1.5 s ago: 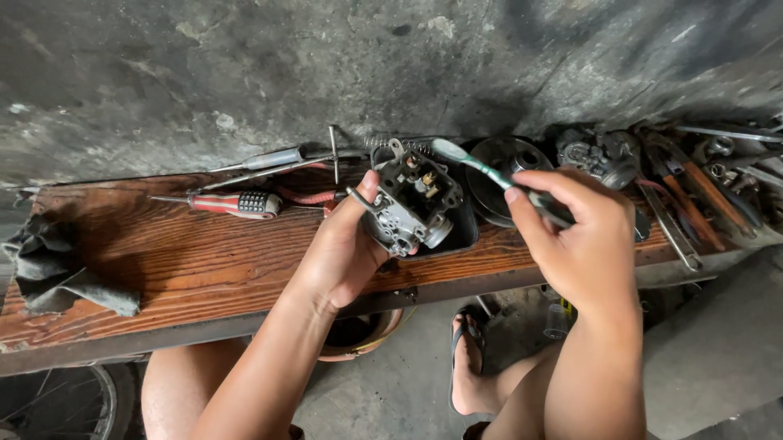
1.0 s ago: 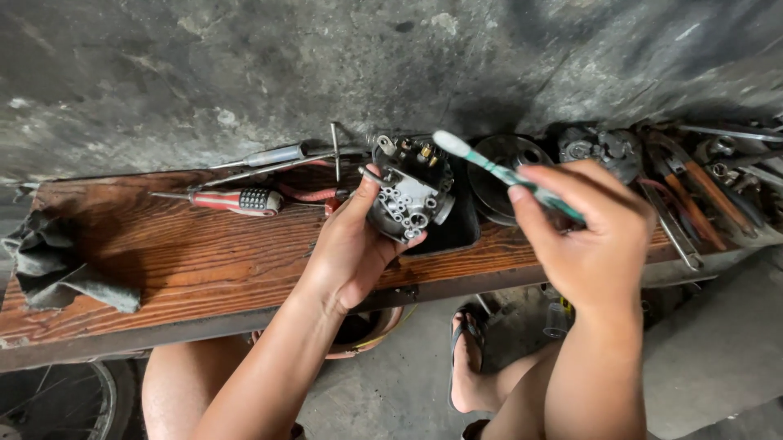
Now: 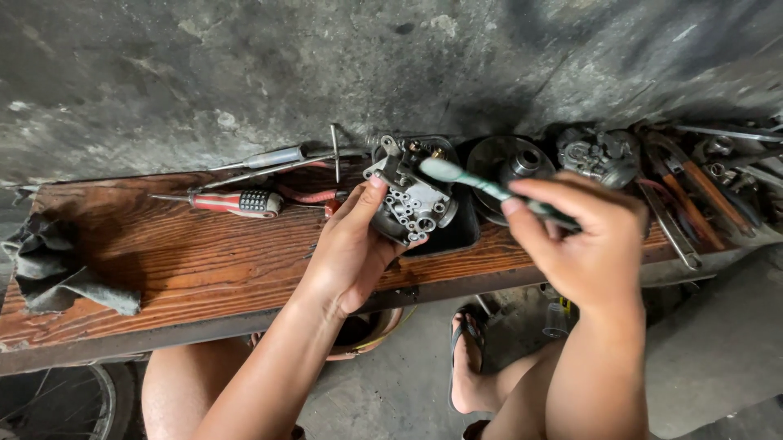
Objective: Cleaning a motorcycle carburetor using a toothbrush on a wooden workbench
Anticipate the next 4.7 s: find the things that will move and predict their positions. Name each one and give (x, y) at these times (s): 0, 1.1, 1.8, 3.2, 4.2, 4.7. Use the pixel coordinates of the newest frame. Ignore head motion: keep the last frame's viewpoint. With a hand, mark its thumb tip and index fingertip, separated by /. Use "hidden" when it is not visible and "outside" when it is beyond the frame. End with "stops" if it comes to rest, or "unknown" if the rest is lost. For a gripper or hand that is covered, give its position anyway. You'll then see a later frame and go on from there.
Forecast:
grey metal carburetor: (411, 196) (406, 196) (406, 188) (419, 192) (409, 170) (410, 168)
green and white toothbrush: (499, 192) (505, 225) (527, 196) (534, 169) (497, 214) (493, 217)
left hand: (379, 181)/(396, 182) (376, 190)/(376, 176) (389, 200)/(375, 174) (416, 219)/(386, 182) (419, 215)/(369, 182) (417, 212)/(369, 179)
right hand: (509, 200)/(508, 188) (510, 234)/(507, 226) (543, 208)/(542, 192) (547, 183)/(551, 173) (501, 224)/(505, 211) (495, 227)/(498, 209)

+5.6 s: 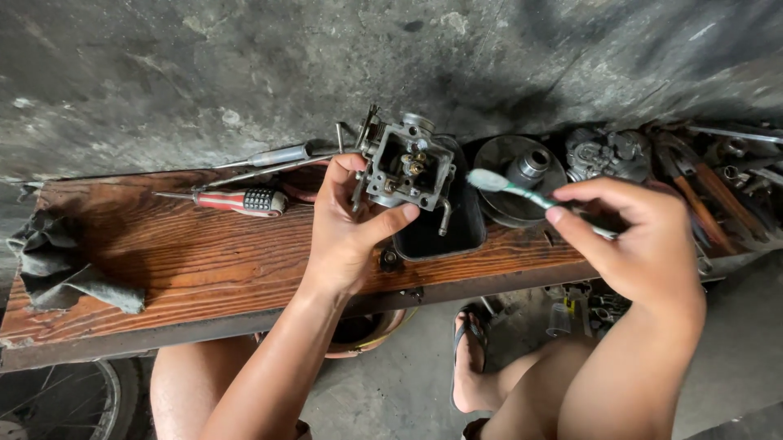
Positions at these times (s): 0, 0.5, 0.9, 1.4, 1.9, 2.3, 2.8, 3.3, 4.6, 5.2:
grey metal carburetor: (407, 165) (414, 170) (413, 170) (412, 171) (408, 175) (401, 175) (409, 179) (418, 188) (419, 190) (430, 200)
green and white toothbrush: (542, 202) (518, 213) (517, 218) (500, 229) (487, 234) (478, 232) (537, 185) (514, 189) (507, 185) (488, 198)
left hand: (412, 210)/(365, 175) (419, 213)/(371, 179) (423, 218)/(373, 177) (423, 219)/(374, 179) (407, 208)/(376, 185) (361, 173)/(393, 171) (365, 170)/(397, 165) (377, 172)/(409, 167) (383, 175)/(413, 170) (412, 189)/(434, 190)
right hand: (554, 212)/(554, 200) (522, 223)/(524, 205) (522, 225)/(524, 212) (501, 242)/(505, 219) (493, 242)/(492, 233) (489, 241)/(482, 228) (544, 195)/(549, 182) (519, 197)/(524, 184) (511, 198)/(515, 181) (509, 192)/(501, 180)

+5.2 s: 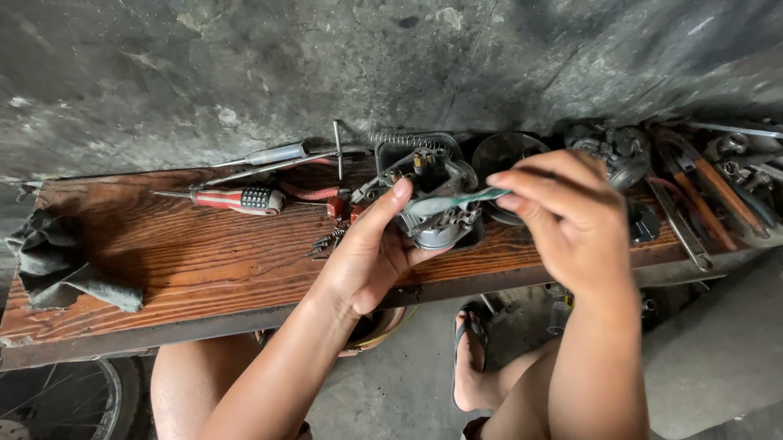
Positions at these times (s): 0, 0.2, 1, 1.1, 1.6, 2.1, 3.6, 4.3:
grey metal carburetor: (426, 198) (425, 198) (409, 182) (408, 181) (401, 175) (401, 173) (442, 183) (466, 162)
green and white toothbrush: (483, 196) (502, 186) (483, 227) (472, 229) (521, 206) (515, 209) (410, 238) (410, 238)
left hand: (408, 187)/(430, 188) (405, 185)/(426, 185) (406, 216)/(385, 170) (404, 215)/(383, 174) (357, 169)/(389, 163) (375, 176)/(400, 165) (462, 236)/(414, 187) (445, 226)/(397, 145)
right hand: (505, 190)/(496, 178) (524, 182)/(519, 170) (492, 232)/(481, 221) (478, 234)/(466, 222) (539, 219)/(524, 199) (537, 219)/(520, 199) (457, 212)/(487, 129) (457, 196)/(526, 116)

